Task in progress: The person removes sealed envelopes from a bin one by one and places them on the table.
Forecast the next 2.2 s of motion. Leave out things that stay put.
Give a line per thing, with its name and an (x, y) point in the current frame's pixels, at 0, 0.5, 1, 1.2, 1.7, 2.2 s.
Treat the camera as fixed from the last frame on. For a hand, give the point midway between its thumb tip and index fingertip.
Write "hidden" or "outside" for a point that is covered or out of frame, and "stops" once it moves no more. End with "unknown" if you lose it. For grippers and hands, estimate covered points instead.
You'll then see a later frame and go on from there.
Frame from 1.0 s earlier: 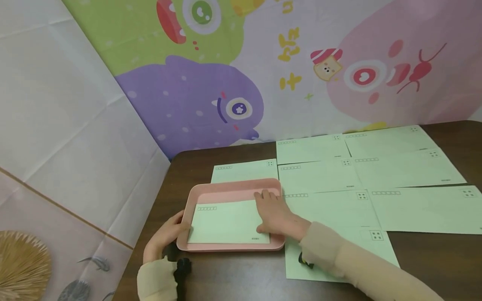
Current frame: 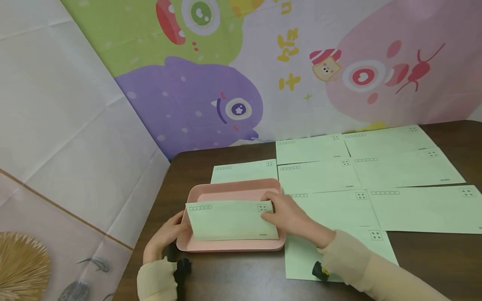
pale green envelope: (232, 221) (238, 220) (246, 217) (257, 216) (287, 202) hidden
right hand: (258, 206) (268, 203) (277, 194) (286, 189) (320, 185) unknown

